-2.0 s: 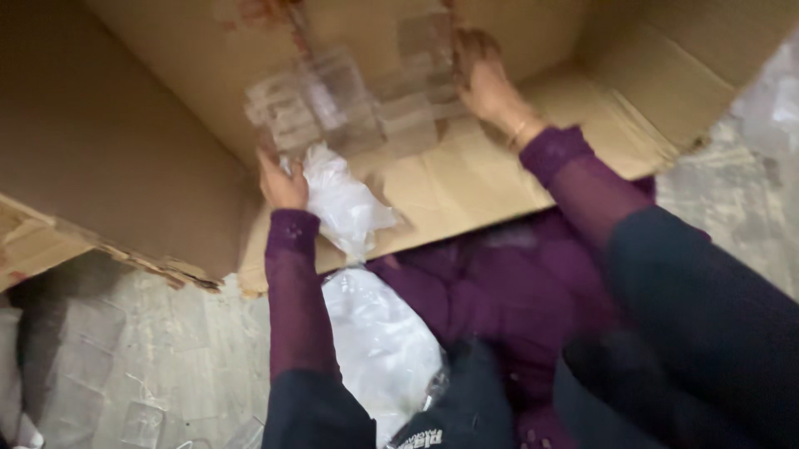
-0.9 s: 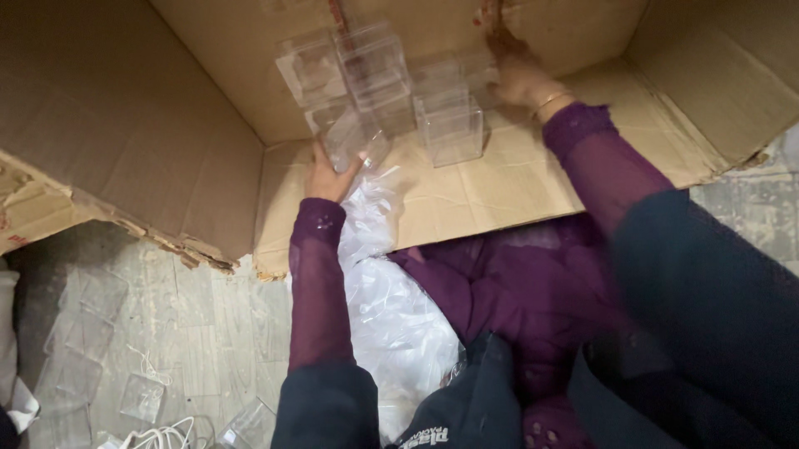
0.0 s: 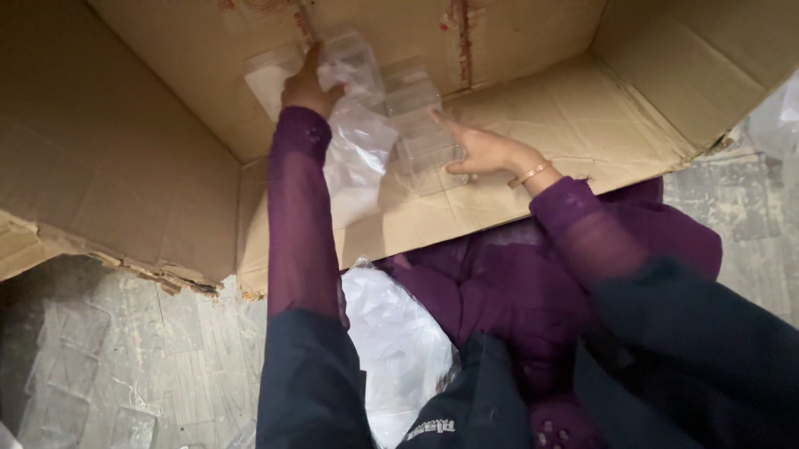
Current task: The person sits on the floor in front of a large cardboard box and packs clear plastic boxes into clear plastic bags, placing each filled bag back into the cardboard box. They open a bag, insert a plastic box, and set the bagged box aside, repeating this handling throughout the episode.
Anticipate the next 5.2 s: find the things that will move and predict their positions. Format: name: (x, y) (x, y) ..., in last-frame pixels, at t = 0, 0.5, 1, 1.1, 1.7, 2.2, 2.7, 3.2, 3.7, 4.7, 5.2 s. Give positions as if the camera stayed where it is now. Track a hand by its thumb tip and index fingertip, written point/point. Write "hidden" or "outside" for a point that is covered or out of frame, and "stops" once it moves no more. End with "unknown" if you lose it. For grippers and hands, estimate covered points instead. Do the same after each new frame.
clear plastic box: (314, 138) (308, 133) (308, 133) (308, 133) (308, 133) (313, 127) (290, 195) (455, 253) (483, 279) (435, 315) (442, 314)
clear plastic box: (352, 65) (352, 65) (339, 62) (337, 67) (448, 188) stops
clear plastic box: (270, 77) (270, 77) (280, 79) (275, 85) (380, 183) stops
thin bunch of clear plastic bags: (357, 160) (384, 225) (315, 166) (313, 173) (373, 247) (311, 204) (294, 256) (433, 302) (315, 421) (398, 364) (401, 369)
left hand: (347, 87)/(315, 35) (369, 178)/(340, 125) (282, 99)/(253, 53) (273, 108)/(244, 67) (383, 205)/(340, 159) (306, 139)/(281, 93) (273, 214)/(244, 178) (442, 263)/(425, 212) (306, 366)/(301, 341) (394, 280)/(412, 251) (403, 282)/(435, 263)
right hand: (448, 173)/(432, 108) (442, 170)/(435, 106) (349, 83)/(336, 9) (351, 79)/(341, 25) (470, 182)/(464, 149) (490, 172)/(494, 144) (494, 160)/(503, 132) (440, 275)/(462, 182) (497, 275)/(485, 201) (452, 352)/(445, 268) (458, 356)/(451, 264)

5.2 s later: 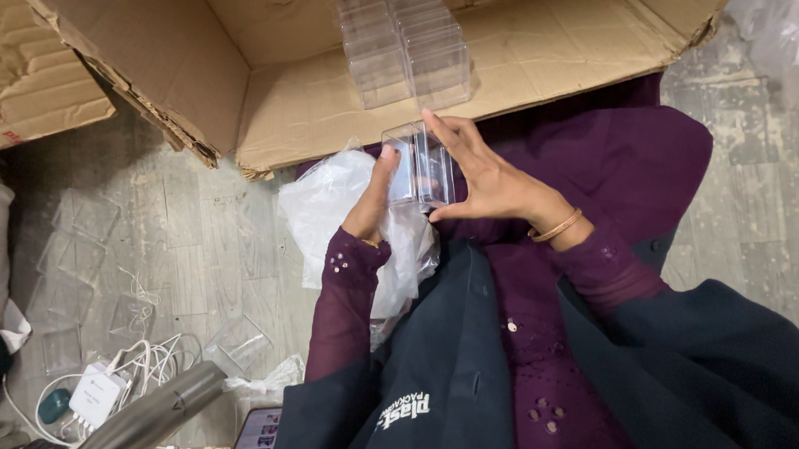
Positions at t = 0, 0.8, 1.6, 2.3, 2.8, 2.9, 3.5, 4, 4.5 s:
clear plastic box: (417, 165) (434, 107) (453, 82) (453, 82) (454, 86) (461, 99) (459, 135) (624, 102) (760, 59)
clear plastic bag: hidden hidden (407, 174) (425, 190) (468, 122) (477, 132) (465, 150) (614, 119) (755, 64)
thin bunch of clear plastic bags: (381, 243) (379, 206) (394, 223) (415, 239) (426, 189) (430, 176) (426, 198) (438, 165) (410, 169)
left hand: (386, 148)/(421, 151) (348, 120)/(362, 109) (389, 116)/(394, 109) (396, 117)/(414, 131) (421, 77)/(409, 67) (422, 89)/(420, 71) (417, 112)/(414, 114) (429, 94)/(426, 97) (391, 110)/(408, 121)
right hand: (433, 222)/(427, 110) (419, 151)/(458, 61) (408, 135)/(407, 134) (442, 112)/(431, 115) (495, 65)/(482, 48) (496, 80)/(488, 62) (486, 112)/(480, 100) (641, 82)/(625, 64) outside/(788, 47)

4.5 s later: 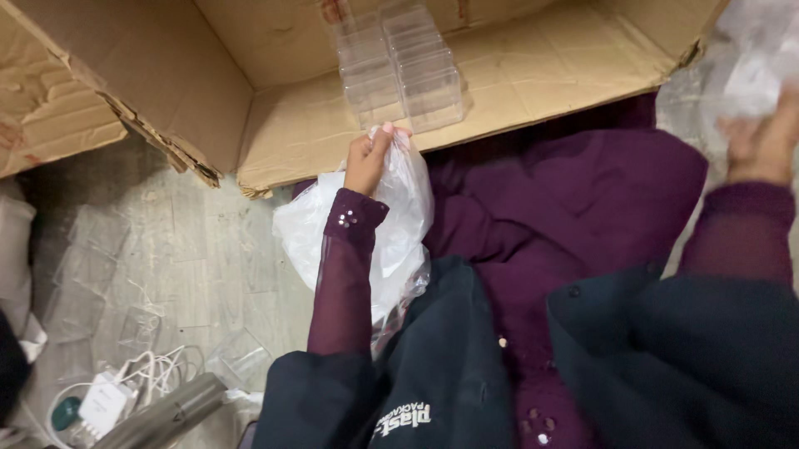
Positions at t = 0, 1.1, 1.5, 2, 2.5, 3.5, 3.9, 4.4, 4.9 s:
clear plastic box: (433, 100) (433, 100) (426, 95) (436, 132) (643, 108) hidden hidden hidden hidden
clear plastic box: hidden hidden hidden (426, 81) (426, 81) (426, 81) (426, 81) (432, 87) (438, 103)
clear plastic bag: hidden (422, 165) (428, 143) (433, 152) (628, 119) hidden hidden hidden hidden
clear plastic bag: hidden hidden hidden hidden hidden (423, 178) (433, 181) (453, 143) (440, 129)
thin bunch of clear plastic bags: (406, 187) (400, 226) (425, 199) (418, 211) (425, 202) (417, 227) (423, 236) (414, 179) (416, 183)
left hand: (386, 131)/(404, 141) (380, 126)/(392, 129) (397, 94)/(393, 84) (401, 120)/(399, 125) (408, 124)/(420, 127) (405, 131)/(411, 129) (383, 118)/(388, 125) (410, 84)/(412, 71) (409, 86)/(405, 75)
right hand: outside/(786, 64) (487, 100)/(479, 111) (465, 83)/(446, 62) (466, 123)/(462, 114) (690, 93)/(670, 82) (442, 136)/(438, 137) (488, 99)/(483, 126) (466, 79)/(457, 60) (479, 78)/(469, 70)

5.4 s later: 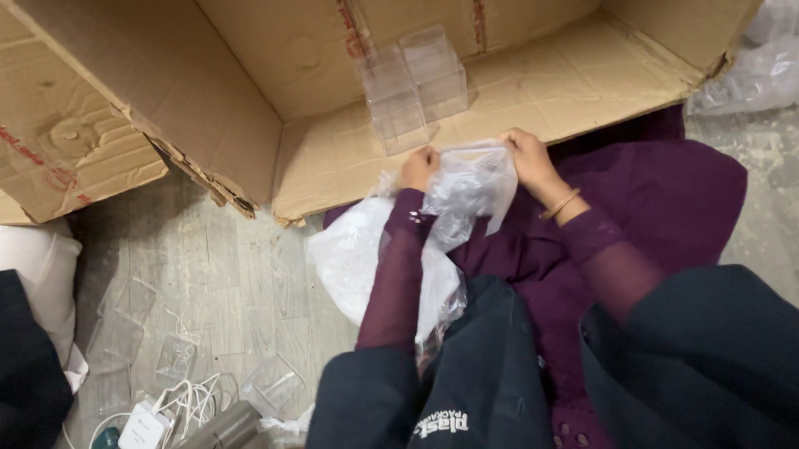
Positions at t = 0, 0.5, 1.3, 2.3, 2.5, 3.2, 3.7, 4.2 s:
clear plastic box: (402, 122) (402, 122) (402, 122) (402, 122) (402, 122) (403, 124) (437, 167) (457, 189)
clear plastic box: (474, 172) (707, 95) hidden hidden hidden hidden hidden hidden
clear plastic bag: (472, 185) (689, 103) hidden hidden hidden hidden hidden hidden
clear plastic bag: hidden hidden (438, 206) (431, 195) (432, 195) (420, 161) (436, 187) (454, 195)
thin bunch of clear plastic bags: (444, 224) (447, 211) (433, 239) (427, 231) (428, 231) (432, 218) (419, 238) (492, 257)
left hand: (442, 141)/(440, 147) (430, 152)/(432, 146) (420, 151)/(423, 145) (398, 151)/(402, 148) (398, 157)/(400, 150) (374, 125)/(369, 129) (406, 157)/(414, 152) (433, 129)/(431, 133)
right hand: (501, 137)/(499, 141) (765, 85)/(753, 55) (433, 179)/(433, 177) (430, 158)/(424, 156) (433, 160)/(428, 154) (433, 107)/(428, 107) (484, 158)/(471, 141) (470, 163)/(445, 167)

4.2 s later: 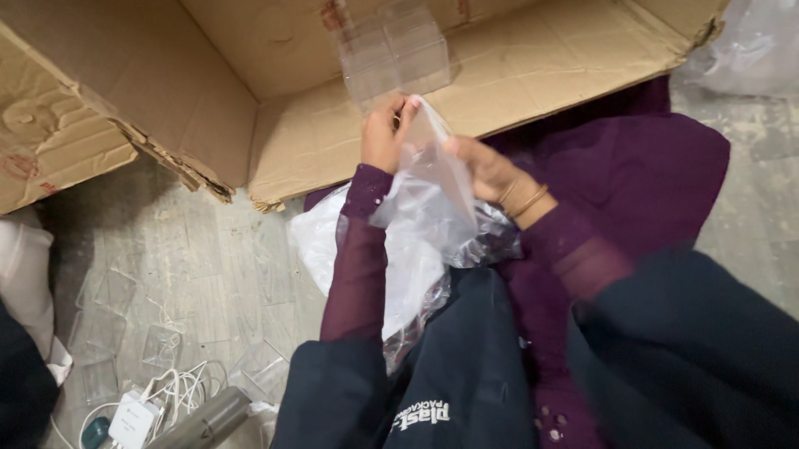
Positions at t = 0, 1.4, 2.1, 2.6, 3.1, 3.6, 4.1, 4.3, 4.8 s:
clear plastic box: (423, 64) (423, 64) (423, 64) (423, 64) (431, 67) (473, 138) (509, 190) (684, 117) (715, 127)
thin bunch of clear plastic bags: (477, 237) (478, 190) (487, 178) (468, 181) (447, 116) (499, 192) (495, 197) (664, 130) (704, 134)
left hand: (415, 105)/(413, 110) (405, 100)/(422, 84) (436, 161)/(433, 117) (419, 139)/(432, 152) (396, 81)/(393, 62) (431, 134)/(439, 129) (500, 110)/(495, 112) (509, 145)/(499, 106) (488, 163)/(490, 122)
right hand: (452, 142)/(427, 145) (459, 146)/(461, 143) (485, 125)/(487, 111) (462, 128)/(458, 133) (466, 45)/(454, 36) (507, 119)/(500, 114) (524, 147)/(504, 152) (752, 102)/(721, 100) (757, 126)/(742, 123)

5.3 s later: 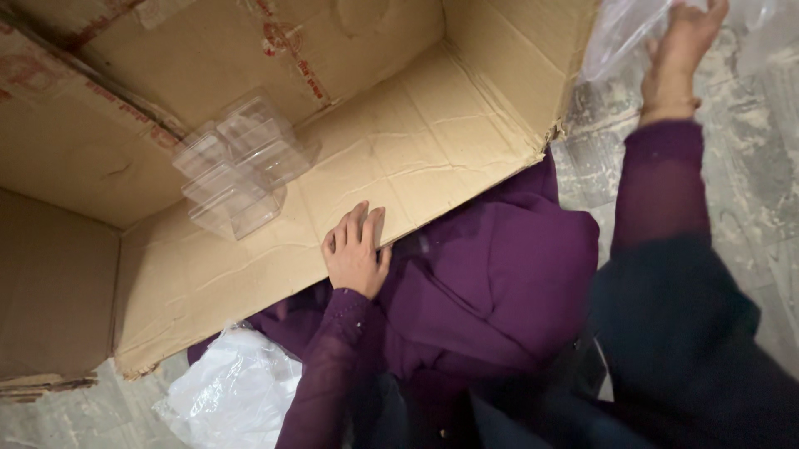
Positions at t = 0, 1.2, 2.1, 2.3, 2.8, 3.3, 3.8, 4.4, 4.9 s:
pack of white plastic bags: (237, 393) (237, 393) (303, 409) (304, 405) (306, 404) (313, 423) (204, 433) stops
bunch of whitish plastic bags: hidden hidden hidden hidden hidden (220, 300) (289, 301) (348, 296) (316, 288)
left hand: (389, 248)/(378, 208) (198, 320)/(194, 305) (244, 354)/(244, 355) (247, 350)/(248, 357) (257, 343)/(220, 329) (263, 388)/(243, 338) (169, 396)/(240, 336) (294, 265)/(268, 225) (267, 232)/(258, 208)
right hand: outside (366, 254)/(349, 219) (257, 330)/(249, 321) (256, 333)/(253, 325) (258, 340)/(247, 333) (215, 229)/(214, 231) (300, 205)/(296, 202) (310, 230)/(304, 220) (295, 216)/(296, 214)

